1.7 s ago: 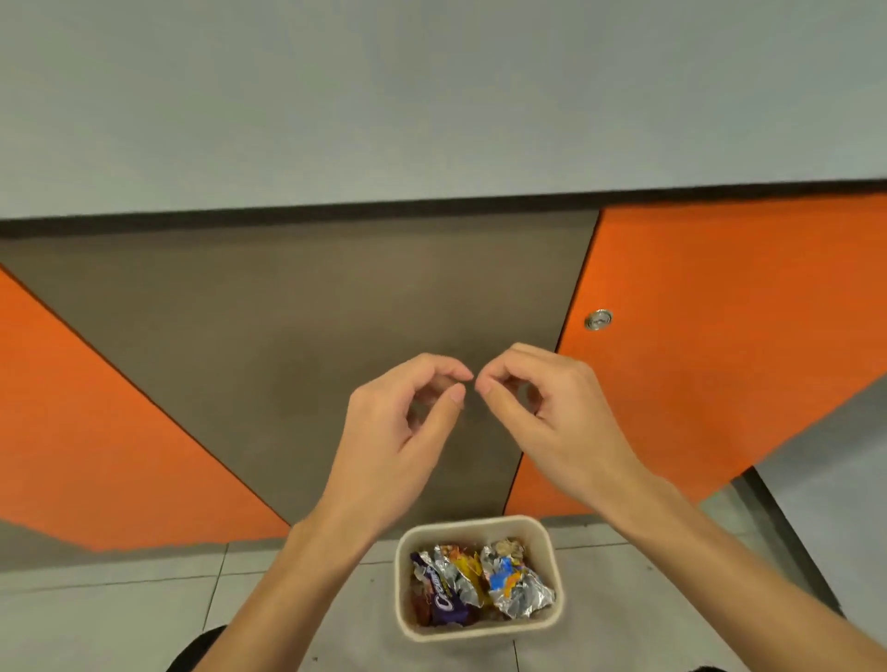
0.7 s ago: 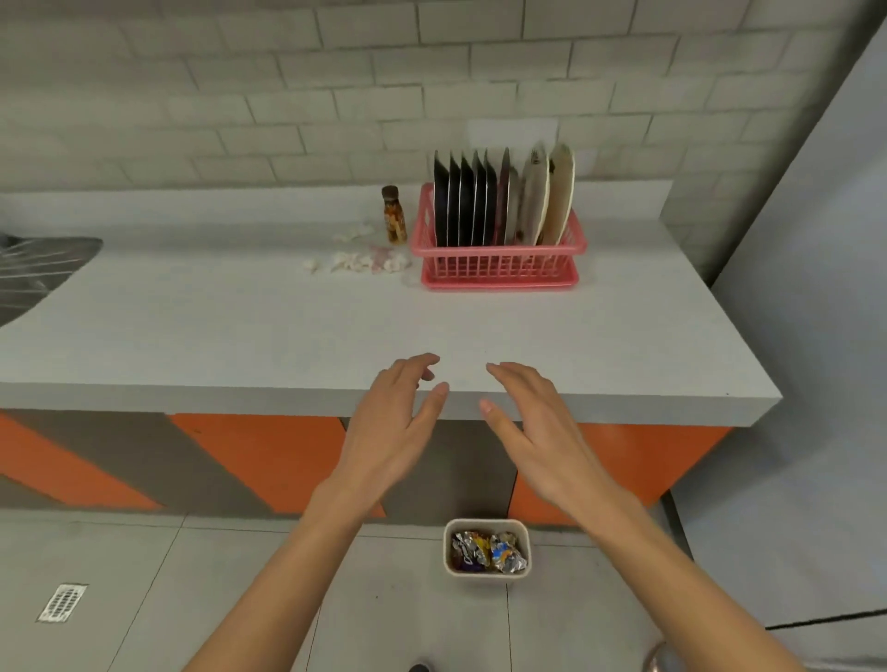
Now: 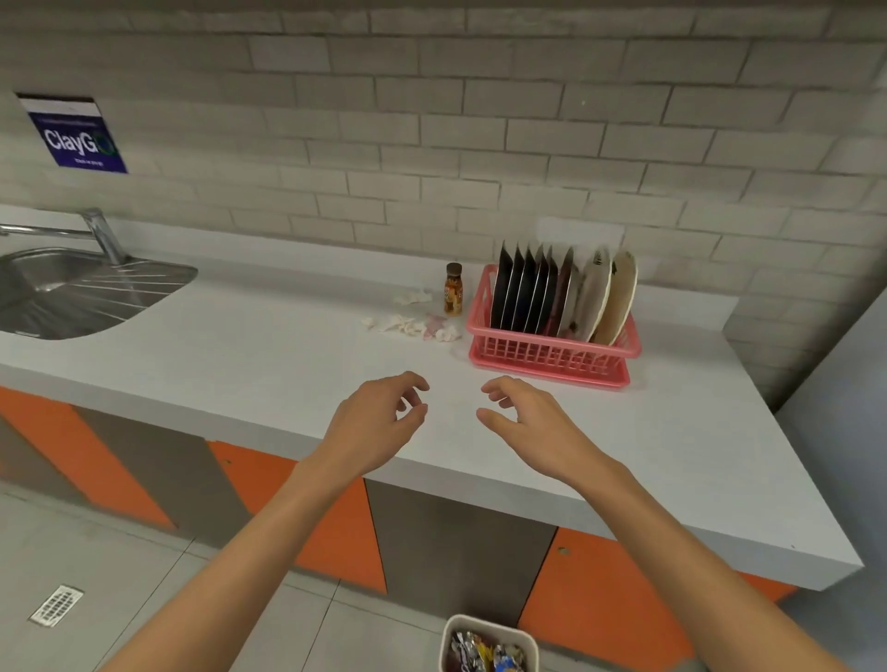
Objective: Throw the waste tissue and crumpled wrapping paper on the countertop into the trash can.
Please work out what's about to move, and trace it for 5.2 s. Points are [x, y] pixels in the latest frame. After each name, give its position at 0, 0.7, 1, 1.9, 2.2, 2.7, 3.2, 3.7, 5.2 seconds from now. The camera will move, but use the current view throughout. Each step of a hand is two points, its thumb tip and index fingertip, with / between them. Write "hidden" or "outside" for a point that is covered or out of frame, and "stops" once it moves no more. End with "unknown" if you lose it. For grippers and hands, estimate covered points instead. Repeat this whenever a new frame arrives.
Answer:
bunch of crumpled white tissue: [403, 327] [403, 327] [403, 327] [400, 329] [386, 338] [378, 342] [385, 343] [402, 370] [482, 608]
small white tissue ball: [446, 334] [446, 334] [446, 334] [446, 334] [446, 334] [445, 340] [445, 365] [447, 380] [561, 652]
left hand: [424, 400]/[432, 386] [366, 387]/[370, 377] [371, 357]/[375, 359] [392, 332]/[393, 330] [374, 340]/[383, 327] [383, 334]/[376, 350] [381, 340]/[389, 337] [409, 365]/[403, 373] [504, 614]/[496, 622]
right hand: [481, 407]/[481, 389] [427, 386]/[440, 380] [419, 382]/[434, 378] [414, 383]/[428, 389] [438, 367]/[444, 369] [447, 343]/[450, 340] [445, 371]/[443, 367] [447, 382]/[442, 379] [547, 655]/[543, 656]

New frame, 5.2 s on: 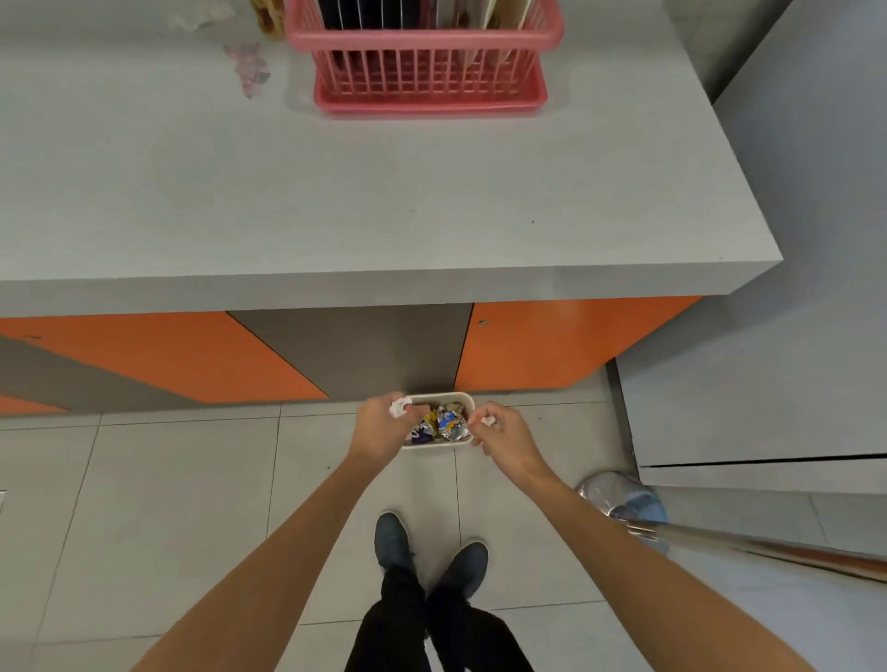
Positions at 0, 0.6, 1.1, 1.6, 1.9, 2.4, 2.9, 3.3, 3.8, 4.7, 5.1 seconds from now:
bunch of crumpled white tissue: [401, 406] [414, 436] [418, 410] stops
small white tissue ball: [486, 420] [466, 452] [453, 423] hidden hidden hidden hidden hidden hidden hidden hidden
crumpled pink wrapper: [248, 67] [248, 67] [248, 67] [248, 67] [248, 67] [248, 67] [248, 67] [248, 67] [248, 67] [237, 47] [240, 85]
left hand: [424, 405]/[416, 415] [413, 436]/[418, 429] [418, 421]/[424, 406] [418, 432]/[422, 410] [421, 420]/[436, 413] [428, 389]/[444, 370] [432, 320]/[449, 317] [370, 205]/[371, 235] [203, 174]/[211, 152] [181, 119]/[186, 115] [162, 35]/[179, 35]
right hand: [474, 426]/[469, 429] [466, 459]/[455, 454] [449, 425]/[445, 422] [453, 432]/[450, 419] [448, 428]/[444, 414] [462, 382]/[453, 374] [500, 319]/[486, 336] [441, 218]/[432, 244] [283, 152]/[268, 151] [228, 84]/[225, 50] [236, 70]/[235, 79]

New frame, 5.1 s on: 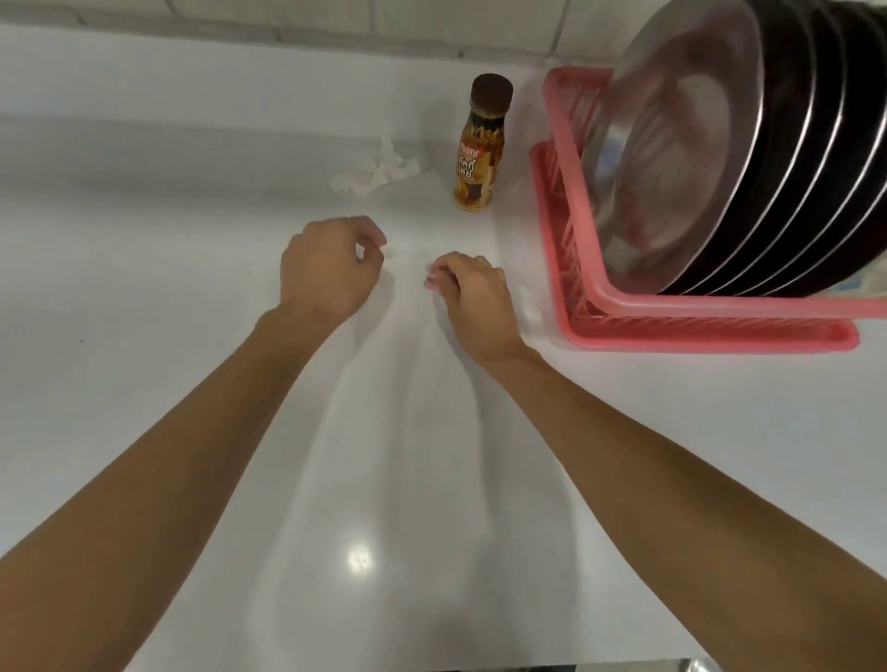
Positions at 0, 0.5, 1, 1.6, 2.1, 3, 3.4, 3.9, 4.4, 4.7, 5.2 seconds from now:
crumpled pink wrapper: [434, 280] hidden hidden hidden hidden outside [600, 635] [564, 584] [580, 589] hidden hidden
twisted white tissue piece: [376, 170] [396, 192] [401, 274] [445, 418] [499, 541] outside [546, 633] [532, 593] [532, 599] [544, 607] [535, 603]
left hand: [366, 242]/[381, 234] [418, 199]/[402, 185] [400, 280]/[414, 291] [464, 419]/[482, 434] outside outside [570, 624]/[563, 618] [562, 620]/[558, 592] [558, 628]/[561, 609] [567, 635]/[576, 638] outside
right hand: [441, 272]/[433, 278] [475, 275]/[453, 259] [456, 249]/[453, 287] [522, 423]/[563, 491] outside outside [606, 635]/[604, 633] [576, 599]/[570, 586] [599, 607]/[590, 603] [605, 633]/[596, 633] outside

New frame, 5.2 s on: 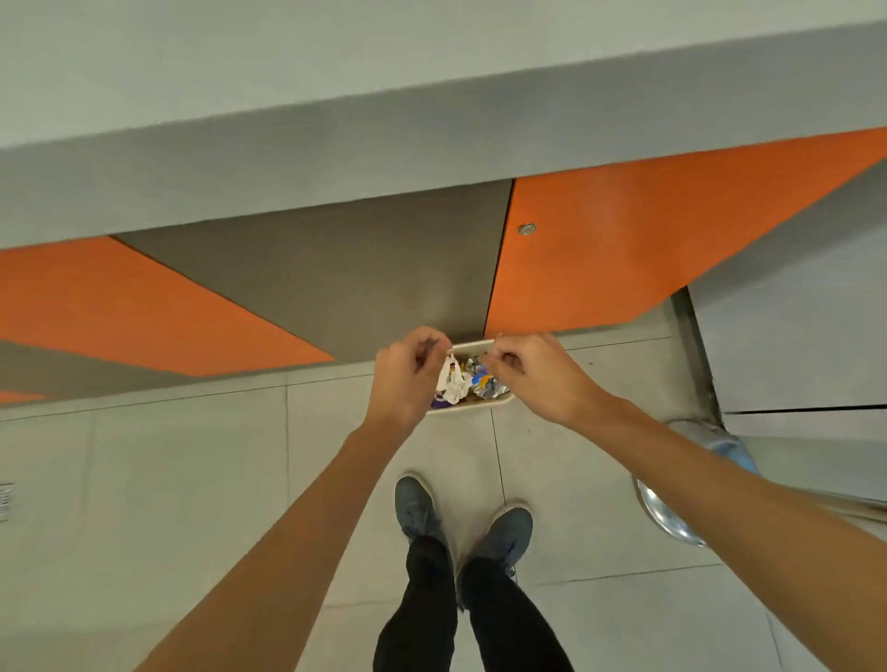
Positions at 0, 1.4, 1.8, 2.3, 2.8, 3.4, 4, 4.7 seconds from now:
small amber bottle with brown cap: outside outside outside outside outside outside [241, 15] [430, 374]
left hand: [442, 344]/[450, 354] outside outside outside outside outside outside [402, 434]/[386, 320]
right hand: [487, 359]/[500, 379] outside outside outside outside outside outside [510, 360]/[515, 299]

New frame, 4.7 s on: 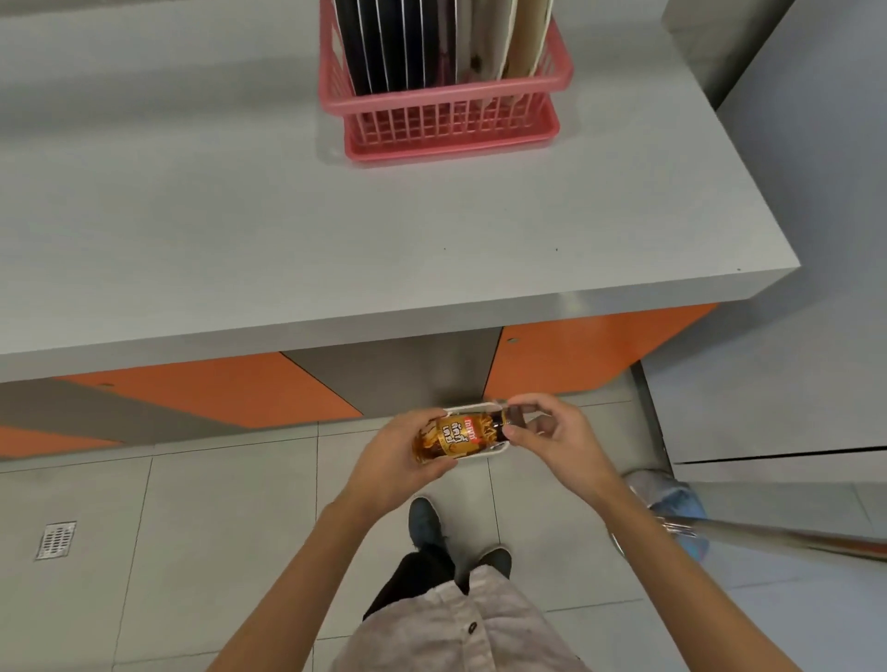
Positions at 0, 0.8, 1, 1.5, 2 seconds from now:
small amber bottle with brown cap: [466, 434] [495, 432] [489, 437] [474, 437] [475, 438]
left hand: [457, 461]/[448, 409] [456, 463]/[456, 437] [452, 472]/[450, 443] [441, 488]/[439, 465] [451, 473]/[449, 456]
right hand: [504, 430]/[505, 406] [509, 437]/[515, 427] [498, 439]/[501, 430] [494, 436]/[491, 424] [496, 443]/[489, 436]

